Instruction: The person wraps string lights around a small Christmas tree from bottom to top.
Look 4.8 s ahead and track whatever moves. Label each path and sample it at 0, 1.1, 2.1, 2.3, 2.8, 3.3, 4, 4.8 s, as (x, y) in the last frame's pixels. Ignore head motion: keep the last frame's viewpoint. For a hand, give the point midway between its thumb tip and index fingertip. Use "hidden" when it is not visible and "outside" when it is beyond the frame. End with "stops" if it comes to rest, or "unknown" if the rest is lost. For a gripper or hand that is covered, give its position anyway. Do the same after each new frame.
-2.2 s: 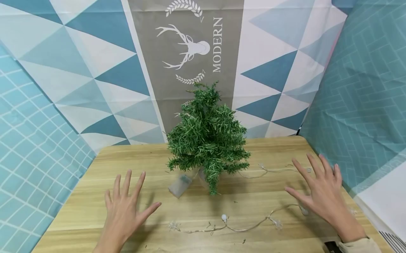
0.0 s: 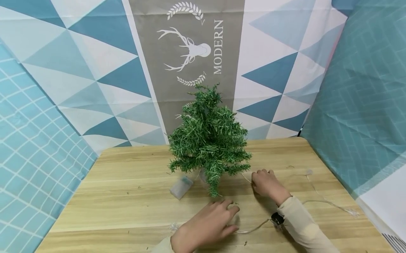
string lights: (279, 200) (264, 200) (263, 197) (263, 194) (275, 183) (262, 160) (270, 155) (273, 166)
left hand: (235, 222) (245, 201) (219, 186) (218, 184) (218, 185) (203, 169) (201, 163) (201, 165)
right hand: (252, 188) (254, 180) (257, 184) (275, 185) (301, 171) (282, 145) (289, 131) (272, 126)

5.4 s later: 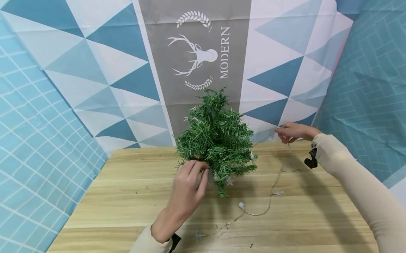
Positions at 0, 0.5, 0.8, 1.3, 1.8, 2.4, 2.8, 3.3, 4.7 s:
string lights: (279, 169) (273, 159) (269, 151) (262, 141) (255, 126) (241, 112) (231, 105) (220, 91) (226, 91)
left hand: (205, 170) (193, 162) (176, 152) (165, 140) (165, 107) (192, 83) (205, 87) (198, 86) (178, 85)
right hand: (277, 135) (275, 122) (273, 108) (263, 98) (250, 83) (228, 76) (212, 80) (216, 81) (243, 97)

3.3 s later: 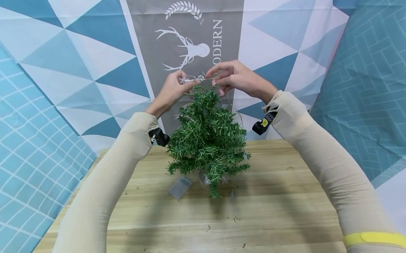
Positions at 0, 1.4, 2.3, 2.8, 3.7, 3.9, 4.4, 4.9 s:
string lights: (213, 88) (219, 88) (207, 87) (184, 103) (165, 115) (161, 121) (139, 136) (129, 154)
left hand: (189, 82) (168, 81) (156, 90) (142, 100) (133, 112) (127, 119) (113, 136) (102, 156)
right hand: (208, 78) (236, 94) (259, 86) (248, 111) (239, 121) (237, 125) (240, 127) (244, 122)

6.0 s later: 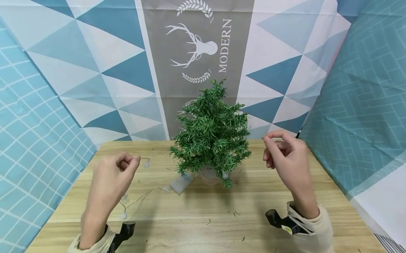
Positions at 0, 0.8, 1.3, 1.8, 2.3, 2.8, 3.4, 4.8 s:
string lights: (146, 164) (176, 172) (189, 193) (197, 183) (208, 175) (221, 173) (233, 170) (250, 129)
left hand: (131, 164) (170, 176) (194, 182) (189, 171) (192, 175) (203, 173) (200, 167) (184, 147)
right hand: (262, 140) (201, 172) (189, 178) (191, 182) (211, 183) (232, 181) (256, 177) (287, 121)

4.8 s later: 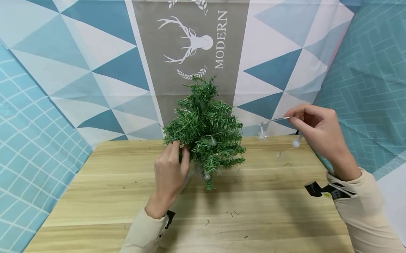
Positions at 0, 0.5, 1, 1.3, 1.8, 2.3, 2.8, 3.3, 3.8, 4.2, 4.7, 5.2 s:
string lights: (247, 128) (240, 140) (239, 142) (238, 142) (239, 141) (238, 148) (234, 159) (232, 159) (224, 164) (220, 168) (217, 168) (208, 166)
small Christmas tree: (205, 134) (205, 134) (205, 134) (205, 134) (204, 135) (210, 149) (209, 165) (206, 169) (200, 178) (196, 182) stops
left hand: (179, 148) (174, 148) (162, 139) (179, 136) (182, 136) (179, 136) (174, 153) (168, 160) (157, 175) (152, 183) (124, 171) (137, 130)
right hand: (287, 119) (280, 139) (275, 140) (274, 138) (272, 136) (275, 135) (274, 136) (256, 134) (244, 131) (241, 127) (233, 118) (210, 110)

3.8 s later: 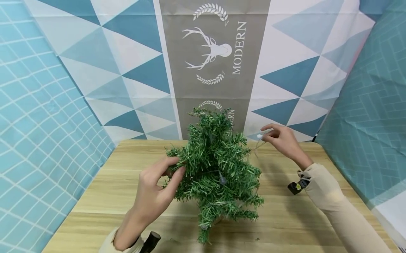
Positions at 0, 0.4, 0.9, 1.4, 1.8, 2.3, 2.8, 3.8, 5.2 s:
string lights: (238, 165) (234, 169) (231, 169) (223, 165) (218, 164) (216, 165) (206, 161) (202, 172) (217, 157)
small Christmas tree: (216, 174) (212, 178) (211, 178) (211, 178) (211, 178) (211, 178) (211, 178) (212, 167) (232, 153)
left hand: (179, 167) (175, 174) (152, 161) (161, 128) (188, 115) (189, 123) (164, 130) (156, 166) (162, 148)
right hand: (259, 134) (255, 130) (248, 121) (227, 113) (210, 112) (215, 118) (228, 134) (240, 137) (262, 125)

